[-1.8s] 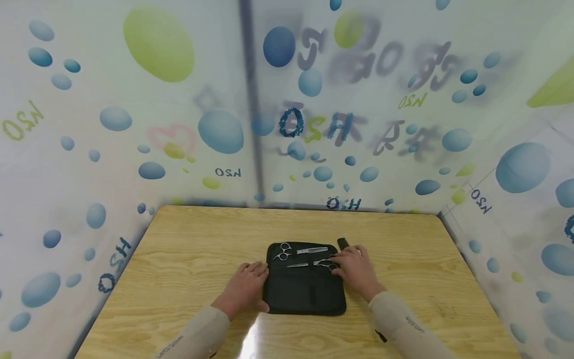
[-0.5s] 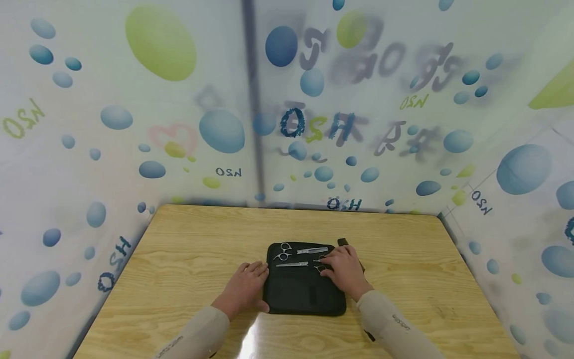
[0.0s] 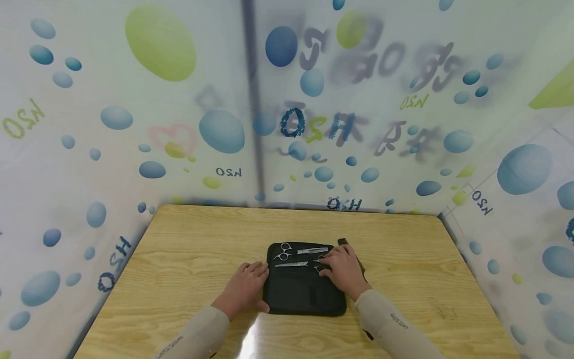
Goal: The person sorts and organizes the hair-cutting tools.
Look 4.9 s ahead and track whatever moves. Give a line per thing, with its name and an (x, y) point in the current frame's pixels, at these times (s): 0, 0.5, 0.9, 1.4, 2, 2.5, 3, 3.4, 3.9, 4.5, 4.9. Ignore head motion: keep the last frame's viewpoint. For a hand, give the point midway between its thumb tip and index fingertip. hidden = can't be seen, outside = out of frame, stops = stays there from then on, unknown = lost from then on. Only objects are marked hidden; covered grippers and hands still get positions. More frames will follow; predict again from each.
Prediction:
left hand: (264, 291) (264, 291) (264, 291) (264, 291) (263, 289) (255, 276) stops
right hand: (315, 267) (313, 267) (312, 266) (318, 264) (349, 258) (361, 265) (358, 272) stops

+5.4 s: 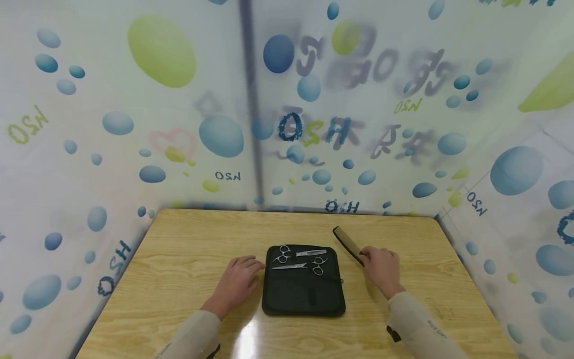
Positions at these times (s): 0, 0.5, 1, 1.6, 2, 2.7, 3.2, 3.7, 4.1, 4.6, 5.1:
black comb: (358, 254) (335, 251) (309, 257) (297, 262) (296, 262) (289, 270) (267, 282) (270, 287) (274, 292) (276, 295) (279, 294)
left hand: (256, 272) (265, 266) (278, 262) (284, 271) (282, 273) (273, 273) (255, 274) (249, 281) (249, 285) (252, 289) (255, 291)
right hand: (356, 255) (336, 253) (313, 259) (296, 271) (295, 273) (301, 269) (326, 266) (331, 281) (330, 290) stops

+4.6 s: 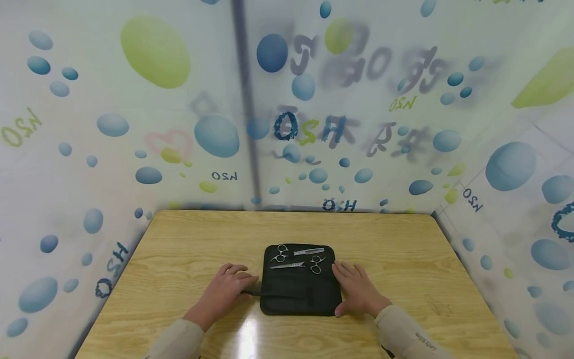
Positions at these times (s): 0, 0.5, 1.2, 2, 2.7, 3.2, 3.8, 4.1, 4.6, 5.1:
black comb: (270, 292) (273, 293) (280, 290) (276, 290) (279, 290) (282, 291) (287, 291) stops
left hand: (250, 288) (253, 291) (260, 291) (255, 291) (256, 291) (250, 290) (257, 290) (262, 288) (270, 293) (270, 292)

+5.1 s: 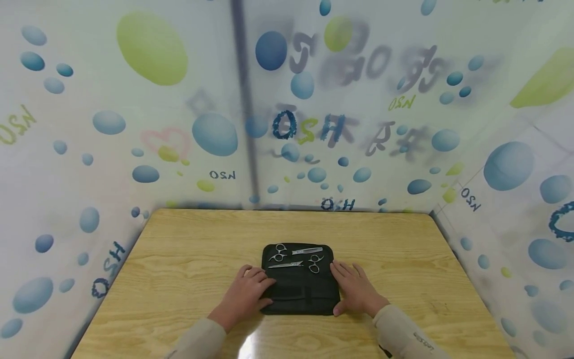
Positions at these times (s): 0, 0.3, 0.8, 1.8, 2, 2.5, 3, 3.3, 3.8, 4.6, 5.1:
left hand: (269, 292) (264, 291) (262, 291) (263, 294) (263, 294) (264, 294) (264, 292) (258, 282) (253, 269) (258, 257) (261, 256)

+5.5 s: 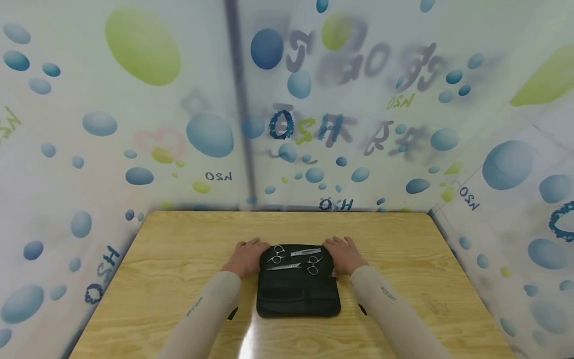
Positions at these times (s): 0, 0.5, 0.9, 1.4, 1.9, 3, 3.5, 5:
black zippered tool case: (298, 281) (298, 281) (298, 281) (298, 280) (298, 281) (298, 284) (298, 290) (299, 299)
left hand: (260, 257) (261, 257) (260, 255) (260, 252) (259, 249) (259, 254) (259, 266) (258, 308)
right hand: (323, 260) (323, 259) (323, 258) (324, 257) (325, 254) (328, 254) (328, 263) (323, 293)

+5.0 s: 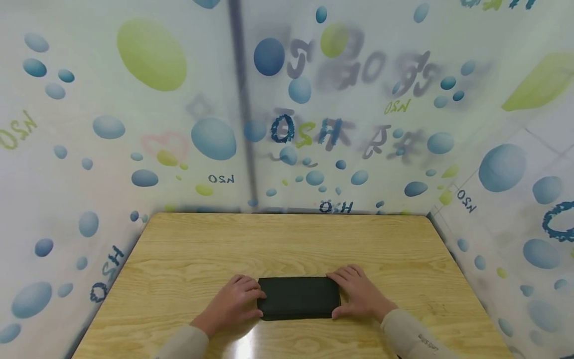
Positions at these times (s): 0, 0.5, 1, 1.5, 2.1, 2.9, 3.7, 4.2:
left hand: (259, 307) (273, 296) (285, 301) (285, 300) (285, 299) (278, 291) stops
right hand: (323, 293) (335, 282) (332, 285) (333, 284) (334, 282) (335, 277) (335, 292) (329, 290)

